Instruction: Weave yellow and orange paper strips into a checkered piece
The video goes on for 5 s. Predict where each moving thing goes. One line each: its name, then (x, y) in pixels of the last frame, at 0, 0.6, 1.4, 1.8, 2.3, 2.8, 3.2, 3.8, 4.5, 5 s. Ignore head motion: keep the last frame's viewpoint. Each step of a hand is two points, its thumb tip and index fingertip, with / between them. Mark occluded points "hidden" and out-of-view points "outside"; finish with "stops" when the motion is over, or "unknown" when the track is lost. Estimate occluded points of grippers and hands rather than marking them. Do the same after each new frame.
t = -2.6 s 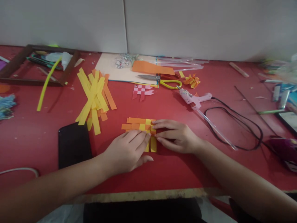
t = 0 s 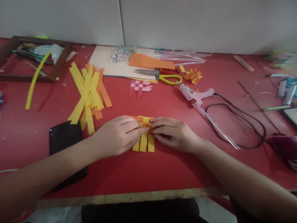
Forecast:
black smartphone: (68, 152) (68, 152) (68, 152) (68, 152) (68, 152) (69, 158) (65, 168) (69, 158) stops
left hand: (139, 138)/(145, 130) (144, 145)/(150, 132) (143, 133)/(147, 131) (144, 119)/(146, 116) (123, 118)/(120, 115) (81, 130)/(77, 120) (105, 126)/(99, 123) (130, 133)/(130, 131) (131, 137)/(136, 134) (138, 132)/(139, 129)
right hand: (156, 135)/(153, 136) (160, 133)/(155, 135) (162, 130)/(156, 129) (155, 118)/(156, 116) (152, 118)/(154, 117) (154, 113)/(155, 116) (156, 114)/(155, 116) (146, 131)/(143, 130) (147, 131)/(143, 129) (145, 132)/(142, 120)

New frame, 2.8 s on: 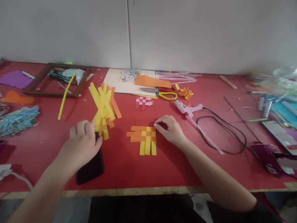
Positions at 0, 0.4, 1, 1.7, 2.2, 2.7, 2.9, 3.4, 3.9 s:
black smartphone: (90, 158) (92, 164) (94, 157) stops
left hand: (99, 136)/(96, 129) (118, 134)/(114, 131) (137, 140)/(136, 138) (137, 143)/(141, 140) (143, 139)/(143, 136) (142, 138)/(145, 134) (141, 138)/(145, 135) (141, 138)/(145, 134) (139, 138)/(145, 133)
right hand: (155, 124)/(156, 126) (156, 124)/(156, 126) (149, 138)/(146, 137) (149, 138)/(146, 137) (148, 139)/(146, 129) (149, 139)/(146, 127) (148, 142)/(146, 128) (150, 143)/(144, 128) (150, 140)/(146, 134)

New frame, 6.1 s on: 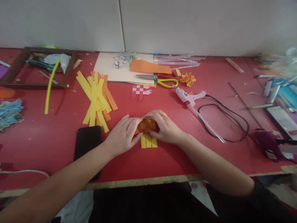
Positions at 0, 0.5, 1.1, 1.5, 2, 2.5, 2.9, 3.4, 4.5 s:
pink hot glue gun: (189, 97) (189, 97) (189, 97) (189, 97) (189, 97) (189, 97) (189, 97) (189, 97) (204, 111)
left hand: (141, 132)/(143, 121) (140, 131)/(143, 123) (142, 135)/(143, 126) (142, 135)/(144, 125) (142, 136)/(142, 131) (141, 136)/(145, 129) (142, 136)/(148, 130) (142, 136)/(147, 132) (138, 136)/(138, 126)
right hand: (147, 130)/(144, 119) (146, 130)/(145, 119) (150, 129)/(151, 129) (150, 130)/(149, 128) (150, 129)/(147, 125) (149, 130)/(147, 126) (150, 130)/(146, 126) (205, 98)/(198, 87) (195, 116)/(196, 114)

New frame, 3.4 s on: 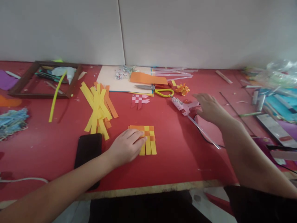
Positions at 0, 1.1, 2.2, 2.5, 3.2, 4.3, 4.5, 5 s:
yellow and orange woven paper piece: (146, 138) (149, 142) (150, 142) (150, 142) (149, 145) (149, 150) (148, 149) (146, 150)
pink hot glue gun: (184, 107) (198, 120) (182, 137) (183, 138) (183, 139) (186, 142) (182, 152) (162, 155)
left hand: (141, 143)/(146, 139) (138, 143)/(137, 133) (138, 138)/(137, 139) (135, 140)/(137, 141) (132, 139)/(132, 143) (133, 139)/(135, 140) (132, 137)/(134, 138) (138, 138)/(137, 138)
right hand: (199, 106)/(192, 96) (190, 123)/(191, 122) (180, 138)/(177, 133) (180, 137)/(177, 133) (181, 139)/(177, 133) (183, 142)/(178, 136) (181, 151)/(175, 142) (166, 152)/(163, 148)

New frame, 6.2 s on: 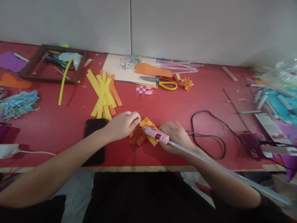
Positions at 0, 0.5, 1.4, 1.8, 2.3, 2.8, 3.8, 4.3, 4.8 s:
yellow and orange woven paper piece: (144, 132) (144, 132) (146, 132) (146, 131) (147, 130) (148, 130) (149, 131) (149, 131) (151, 134)
pink hot glue gun: (157, 134) (154, 128) (192, 117) (195, 115) (196, 116) (195, 117) (191, 125) (180, 115) (181, 112)
left hand: (138, 119)/(137, 123) (138, 119)/(136, 123) (129, 126)/(141, 128) (134, 127)/(141, 127) (130, 127)/(143, 126) (132, 127)/(142, 124) (147, 138)/(148, 135) (145, 133)/(148, 128) (146, 139)/(149, 127)
right hand: (161, 135)/(162, 135) (158, 128)/(162, 129) (189, 120)/(187, 119) (191, 118)/(190, 115) (193, 119)/(191, 117) (192, 119)/(190, 117) (188, 126)/(186, 122) (189, 116)/(180, 110) (158, 138)/(154, 124)

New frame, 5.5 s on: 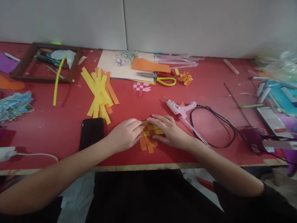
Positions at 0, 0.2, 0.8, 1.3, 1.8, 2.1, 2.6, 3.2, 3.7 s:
yellow and orange woven paper piece: (148, 133) (148, 133) (149, 130) (146, 127) stops
left hand: (143, 134)/(145, 127) (143, 134)/(145, 127) (143, 136)/(143, 128) (142, 135)/(142, 125) (140, 137)/(142, 130) (139, 137)/(142, 132) (138, 137)/(142, 133) (140, 136)/(142, 134) (139, 136)/(141, 126)
right hand: (153, 135)/(148, 120) (153, 136)/(147, 121) (156, 140)/(153, 135) (152, 138)/(149, 127) (151, 138)/(147, 130) (155, 129)/(150, 125) (153, 126)/(153, 125) (154, 123)/(154, 127) (153, 123)/(151, 123)

